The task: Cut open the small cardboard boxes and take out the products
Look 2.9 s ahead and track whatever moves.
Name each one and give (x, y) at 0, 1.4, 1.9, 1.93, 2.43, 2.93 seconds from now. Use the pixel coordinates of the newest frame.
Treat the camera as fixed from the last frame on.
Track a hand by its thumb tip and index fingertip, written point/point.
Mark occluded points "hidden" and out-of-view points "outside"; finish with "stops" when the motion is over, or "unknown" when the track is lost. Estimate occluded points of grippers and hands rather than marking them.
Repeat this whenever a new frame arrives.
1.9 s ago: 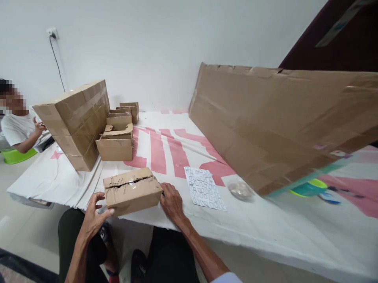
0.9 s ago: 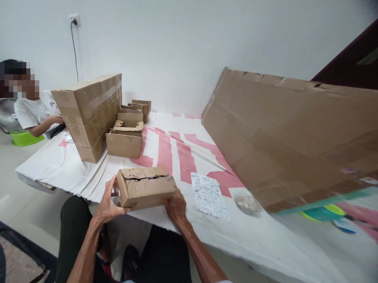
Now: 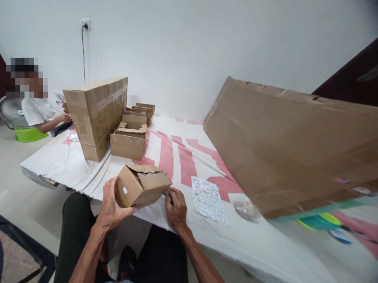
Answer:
small white sticker: (125, 190) (142, 195) (142, 196) (142, 196) (140, 194) hidden
left hand: (132, 206)/(119, 177) (143, 210)/(131, 181) (145, 212)/(131, 181) stops
right hand: (169, 194)/(165, 190) (149, 198)/(143, 198) (146, 194)/(144, 201) (147, 193)/(144, 201) (143, 194)/(142, 199) (139, 189)/(139, 196)

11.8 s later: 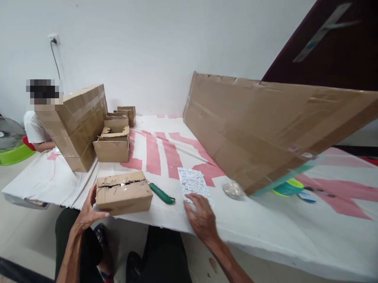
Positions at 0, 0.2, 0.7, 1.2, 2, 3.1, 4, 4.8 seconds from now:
small cardboard box: (123, 193) (125, 194) (130, 197) (133, 198) stops
green utility knife: (161, 193) (161, 193) (162, 195) (166, 201) (166, 195) (156, 190) (130, 188) (156, 177)
left hand: (109, 212)/(99, 182) (109, 209)/(98, 182) (113, 215)/(100, 197) (116, 217)/(108, 195) (115, 213)/(111, 195) (116, 214)/(110, 194) stops
right hand: (187, 202)/(185, 197) (167, 202)/(166, 196) (165, 204)/(163, 197) (163, 203)/(165, 198) (167, 197)/(166, 194) (164, 188)/(162, 190) (133, 185)/(132, 188) (157, 174)/(160, 178)

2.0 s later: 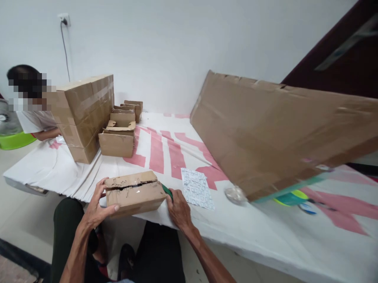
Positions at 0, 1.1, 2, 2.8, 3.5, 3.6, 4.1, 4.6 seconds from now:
green utility knife: (167, 192) (163, 186) (136, 182) (165, 173) (169, 192) (169, 192) hidden hidden
left hand: (117, 205)/(114, 188) (118, 207)/(113, 186) (119, 207)/(113, 186) (117, 205)/(110, 185) (117, 204)/(110, 179) (117, 204)/(110, 179) (118, 206)/(113, 185) (118, 207)/(113, 186)
right hand: (168, 194)/(167, 191) (170, 185)/(167, 187) (138, 180)/(137, 182) (164, 170)/(167, 175) (171, 187)/(165, 183) (163, 185)/(157, 182) (141, 187)/(138, 189) (139, 188)/(136, 190)

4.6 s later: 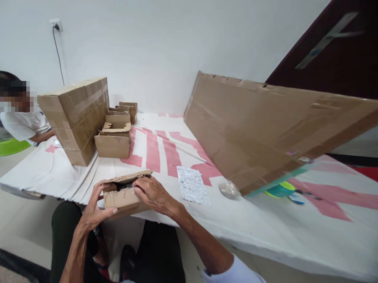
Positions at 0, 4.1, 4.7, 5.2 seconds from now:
small cardboard box: (127, 195) (127, 191) (136, 198) (133, 195)
left hand: (116, 207)/(111, 187) (113, 195)/(111, 185) (115, 205)/(112, 187) (114, 200)/(110, 183)

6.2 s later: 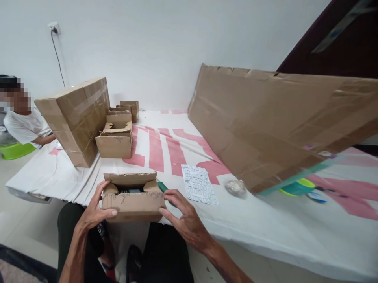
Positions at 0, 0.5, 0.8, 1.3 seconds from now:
small cardboard box: (133, 199) (133, 205) stops
left hand: (114, 209)/(110, 182) (114, 215)/(109, 182) (114, 223)/(108, 185) (115, 223)/(107, 185)
right hand: (163, 205)/(162, 202) (163, 232)/(160, 229) (157, 211)/(152, 213) (147, 207)/(144, 207)

